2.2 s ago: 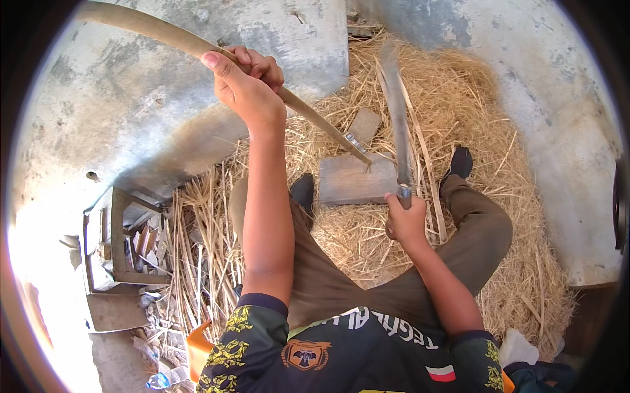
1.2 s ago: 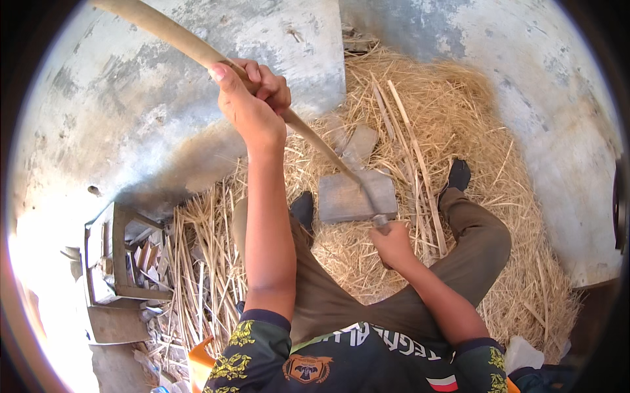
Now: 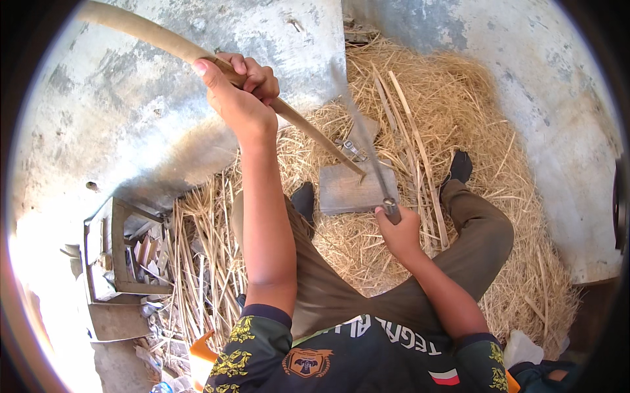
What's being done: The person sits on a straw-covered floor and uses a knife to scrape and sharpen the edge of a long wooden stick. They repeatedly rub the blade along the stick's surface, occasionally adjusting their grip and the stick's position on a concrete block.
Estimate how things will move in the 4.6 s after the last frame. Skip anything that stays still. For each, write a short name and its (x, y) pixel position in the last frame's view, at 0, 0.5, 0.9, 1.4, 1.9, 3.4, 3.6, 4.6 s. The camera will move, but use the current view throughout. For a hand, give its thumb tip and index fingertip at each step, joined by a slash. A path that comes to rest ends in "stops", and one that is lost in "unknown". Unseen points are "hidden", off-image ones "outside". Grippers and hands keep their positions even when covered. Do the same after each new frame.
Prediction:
long machete knife: (372, 157) (384, 141) (367, 168) (368, 181) (373, 149) (369, 178) (376, 161) (363, 176)
long smooth bamboo stick: (278, 104) (285, 104) (281, 103) (285, 110) (292, 106) (293, 113) (289, 112) (289, 106)
left hand: (188, 67)/(240, 70) (195, 62)/(251, 66) (194, 68)/(249, 71) (191, 71)/(249, 71) (197, 62)/(256, 69) (208, 64)/(254, 73) (203, 66)/(254, 77) (208, 55)/(258, 68)
right hand: (379, 211)/(384, 221) (381, 209)/(384, 217) (379, 219)/(384, 229) (379, 227)/(387, 239) (375, 229)/(385, 239) (382, 217)/(387, 229) (385, 214)/(392, 226) (381, 220)/(387, 229)

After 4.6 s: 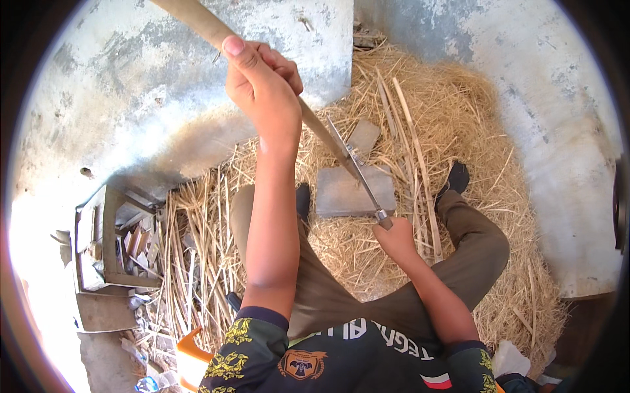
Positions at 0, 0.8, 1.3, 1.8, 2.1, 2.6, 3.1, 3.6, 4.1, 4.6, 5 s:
long machete knife: (362, 181) (394, 143) (393, 145) (397, 153) (372, 177) (378, 176) (369, 174) (356, 168) (359, 179) (361, 183) (365, 188)
long smooth bamboo stick: (301, 106) (296, 108) (296, 118) (296, 114) (292, 109) (304, 110) (314, 112) (313, 109) (315, 109) (306, 108) (305, 105)
left hand: (223, 45)/(272, 64) (216, 48)/(264, 66) (217, 48)/(266, 64) (215, 51)/(260, 64) (208, 55)/(258, 68) (224, 46)/(271, 63) (233, 43)/(280, 58) (224, 45)/(278, 60) (228, 42)/(276, 61) (220, 44)/(265, 63) (217, 45)/(263, 64)
right hand: (377, 226)/(383, 235) (381, 215)/(385, 228) (383, 213)/(388, 227) (381, 217)/(385, 230) (378, 228)/(385, 239) (381, 222)/(386, 235) (375, 218)/(381, 230) (366, 214)/(372, 225) (367, 216)/(371, 222) (367, 219)/(371, 225) (369, 222)/(372, 227)

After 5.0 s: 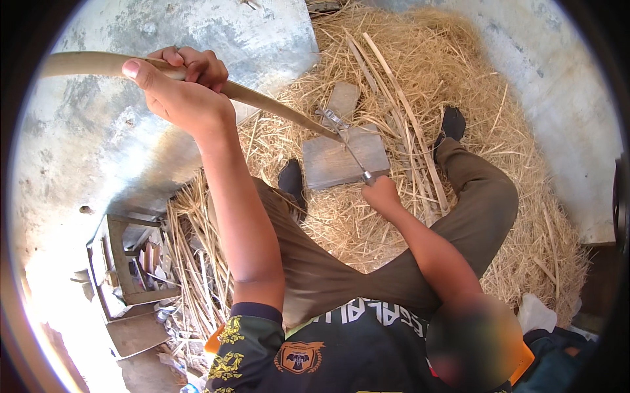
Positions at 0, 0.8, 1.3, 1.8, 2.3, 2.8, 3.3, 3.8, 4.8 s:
long machete knife: (351, 152) (327, 138) (346, 148) (349, 142) (354, 153) (355, 156) (359, 157) (363, 159) (456, 64)
long smooth bamboo stick: (229, 88) (225, 92) (224, 90) (224, 89) (220, 92) (218, 93) (217, 92) (212, 94) (391, 31)
left hand: (119, 74)/(178, 65) (123, 70)/(175, 66) (123, 70)/(175, 65) (123, 70)/(173, 66) (125, 73)/(173, 68) (125, 74)/(172, 69) (119, 83)/(171, 74) (120, 84)/(167, 76) outside
right hand: (362, 187)/(368, 191) (352, 183)/(357, 185) (358, 183)/(364, 186) (362, 182)/(369, 188) (370, 189)/(376, 192) (371, 189)/(377, 192) (374, 190)/(381, 193) (376, 193)/(384, 195) (450, 103)/(455, 112)

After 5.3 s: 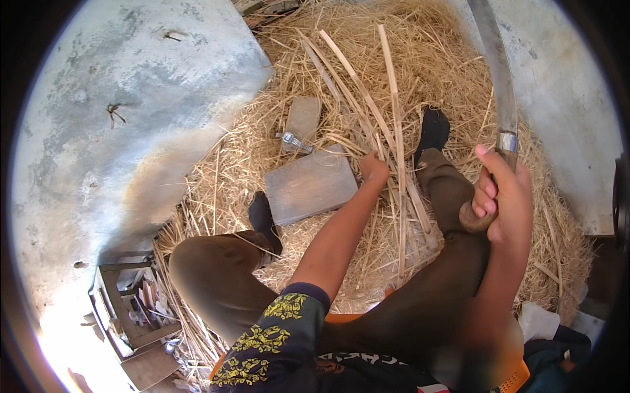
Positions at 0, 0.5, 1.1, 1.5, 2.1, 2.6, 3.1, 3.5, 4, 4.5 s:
long machete knife: (504, 98) (488, 103) (480, 103) (470, 104) (462, 101) (449, 73) (491, 81) (449, 76) (383, 74) (387, 85)
long speckled bamboo stick with a knot: (367, 133) (367, 133) (376, 142) (381, 137) (364, 124) (397, 91) (400, 42) (169, 74) (96, 142) (89, 133)
left hand: (381, 156)/(378, 151) (392, 157)/(378, 154) (384, 150)/(383, 152) (382, 147)/(384, 152) (385, 149)/(368, 140) (406, 136)/(378, 105) (388, 84)/(384, 50) (184, 64)/(177, 31) (192, 132)/(184, 109) (195, 129)/(186, 103)
right hand: (484, 146)/(490, 165) (467, 161)/(470, 177) (462, 167)/(470, 186) (452, 172)/(460, 187) (449, 174)/(456, 186) (433, 140)/(439, 138) (455, 111)/(442, 115) (421, 121)/(417, 131) (368, 121)/(377, 133) (377, 134)/(385, 145)

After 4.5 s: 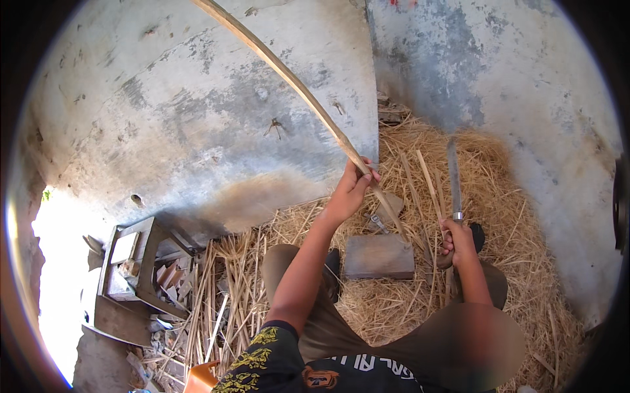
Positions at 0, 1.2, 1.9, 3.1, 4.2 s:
long machete knife: (456, 195) (494, 158) (391, 167) (392, 253) (380, 239)
long speckled bamboo stick with a knot: (337, 135) (333, 161) (327, 159) (350, 167) (328, 176)
left hand: (369, 175)/(369, 160) (354, 157)/(349, 153) (348, 147)/(344, 112) (316, 97)/(332, 125) (280, 120)/(309, 138)
right hand: (444, 220)/(446, 228) (456, 205)/(463, 201) (376, 213)/(379, 216) (397, 283)/(400, 294) (393, 281)/(397, 289)

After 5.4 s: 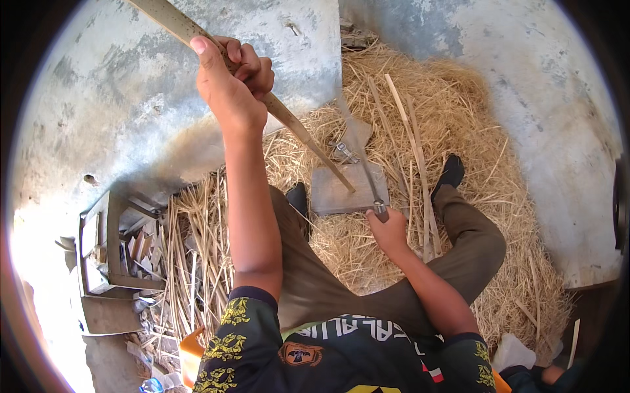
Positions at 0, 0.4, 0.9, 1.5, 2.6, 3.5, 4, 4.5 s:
long machete knife: (363, 163) (351, 178) (364, 184) (355, 166) (372, 144) (354, 181) (352, 185) (362, 189)
long speckled bamboo stick with a knot: (272, 103) (272, 100) (277, 97) (260, 100) (261, 95) (258, 98) (261, 97) (263, 97)
left hand: (190, 39)/(237, 56) (186, 40)/(232, 57) (199, 38)/(242, 56) (181, 45)/(221, 61) (183, 41)/(225, 57) (179, 48)/(223, 61) (182, 44)/(226, 59) (185, 43)/(228, 58)
right hand: (372, 214)/(375, 225) (368, 217)/(374, 224) (371, 218)/(377, 228) (366, 215)/(371, 225) (367, 207)/(371, 220) (366, 217)/(371, 224) (363, 224)/(369, 230) (371, 226)/(376, 231)

